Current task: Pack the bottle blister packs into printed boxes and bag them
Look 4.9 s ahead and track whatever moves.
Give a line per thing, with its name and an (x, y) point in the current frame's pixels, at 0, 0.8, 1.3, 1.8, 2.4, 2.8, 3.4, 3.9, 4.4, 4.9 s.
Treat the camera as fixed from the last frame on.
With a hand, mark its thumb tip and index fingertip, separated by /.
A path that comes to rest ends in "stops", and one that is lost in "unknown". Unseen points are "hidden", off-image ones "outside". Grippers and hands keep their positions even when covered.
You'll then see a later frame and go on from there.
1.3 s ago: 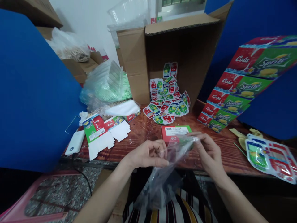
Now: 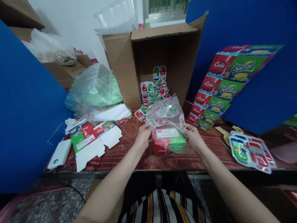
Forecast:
red and green Cola/Sprite printed box: (169, 140) (169, 140) (169, 140) (169, 140) (169, 139) (168, 140) (167, 138) (167, 138) (167, 154) (169, 159)
clear plastic bag: (167, 124) (166, 128) (168, 128) (171, 133) (168, 133) (166, 137) (167, 139) (166, 139) (168, 157) (169, 166)
left hand: (157, 125)/(155, 127) (153, 130)/(150, 132) (152, 146)/(149, 135) (155, 154)/(152, 135) (163, 152)/(148, 130) (164, 154)/(150, 132) (164, 152)/(147, 126) (166, 146)/(156, 132) (154, 152)/(153, 149) (160, 187)/(150, 163)
right hand: (179, 128)/(179, 127) (178, 134)/(179, 132) (189, 148)/(190, 143) (186, 155)/(186, 151) (192, 134)/(184, 124) (179, 152)/(176, 137) (177, 148)/(179, 128) (172, 146)/(170, 136) (191, 160)/(183, 151) (185, 180)/(186, 173)

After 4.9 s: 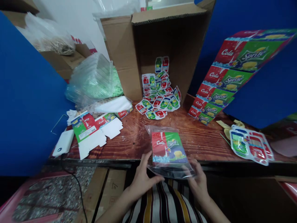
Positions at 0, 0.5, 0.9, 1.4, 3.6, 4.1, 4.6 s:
red and green Cola/Sprite printed box: (168, 150) (168, 147) (168, 147) (166, 144) (168, 129) stops
clear plastic bag: (169, 156) (169, 154) (170, 155) (168, 152) (175, 164) (174, 159) (175, 158)
left hand: (159, 174)/(150, 153) (154, 167)/(155, 173) (155, 161)/(154, 164) (154, 163)/(156, 165) (159, 170)/(156, 163) (164, 179)/(161, 181) (167, 181)/(165, 178)
right hand: (184, 169)/(185, 163) (189, 166)/(189, 166) (188, 163)/(186, 160) (188, 164)/(186, 161) (209, 178)/(206, 173) (173, 187)/(169, 186) (174, 170)/(171, 165)

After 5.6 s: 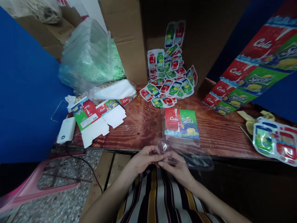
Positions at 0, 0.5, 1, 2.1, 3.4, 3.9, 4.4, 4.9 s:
clear plastic bag: (182, 140) (183, 141) (185, 145) (179, 148) (179, 151) (181, 153) (181, 152) (178, 152)
left hand: (164, 158)/(159, 156) (170, 162)/(165, 160) (171, 160)/(168, 158) (166, 168)/(163, 171) (163, 175)/(162, 174) (165, 180)/(165, 179) (160, 178)/(161, 179) (164, 177)/(162, 177)
right hand: (160, 163)/(163, 160) (172, 170)/(175, 174) (214, 183)/(212, 179) (201, 170)/(201, 173) (204, 175)/(204, 177) (211, 181)/(211, 182) (223, 192)/(222, 191) (207, 180)/(207, 179)

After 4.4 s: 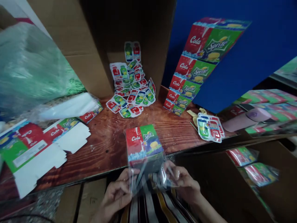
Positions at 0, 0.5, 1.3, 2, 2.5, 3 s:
red and green Cola/Sprite printed box: (144, 144) (144, 144) (136, 120) (135, 118) (139, 136) (150, 156)
clear plastic bag: (147, 160) (147, 160) (137, 124) (135, 120) (139, 138) (153, 164)
left hand: (127, 196)/(129, 197) (135, 192)/(134, 192) (120, 132)/(120, 136) (122, 122)/(122, 124) (131, 146)/(126, 135) (125, 153)/(135, 156)
right hand: (180, 185)/(179, 184) (173, 178)/(172, 176) (158, 126)/(160, 129) (152, 117)/(153, 119) (158, 126)/(156, 121) (167, 141)/(162, 137)

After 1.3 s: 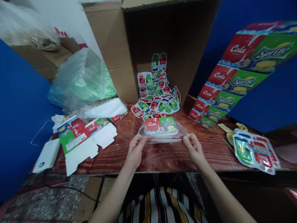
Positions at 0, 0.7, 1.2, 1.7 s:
red and green Cola/Sprite printed box: (161, 128) (160, 126) (163, 145) (175, 169)
clear plastic bag: (162, 132) (159, 128) (162, 146) (177, 178)
left hand: (146, 138)/(145, 142) (146, 127)/(146, 129) (155, 154)/(148, 140) (149, 159)/(157, 164)
right hand: (184, 138)/(185, 141) (177, 126)/(177, 129) (184, 138)/(181, 132) (194, 156)/(188, 150)

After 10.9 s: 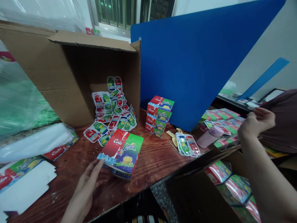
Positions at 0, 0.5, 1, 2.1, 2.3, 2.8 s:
red and green Cola/Sprite printed box: (122, 151) (123, 150) (111, 163) (58, 195) (60, 194) (62, 193)
red and green Cola/Sprite printed box: (121, 172) (120, 173) (111, 164) (111, 164) (111, 164) (116, 166)
left hand: (103, 162)/(103, 160) (106, 154)/(107, 153) (95, 181)/(93, 169) (45, 210)/(68, 196) (51, 210)/(78, 206) (99, 194)/(109, 191)
right hand: (248, 114)/(252, 109) (138, 149)/(139, 141) (122, 173)/(131, 145) (52, 207)/(38, 187) (50, 209)/(39, 185) (104, 148)/(106, 139)

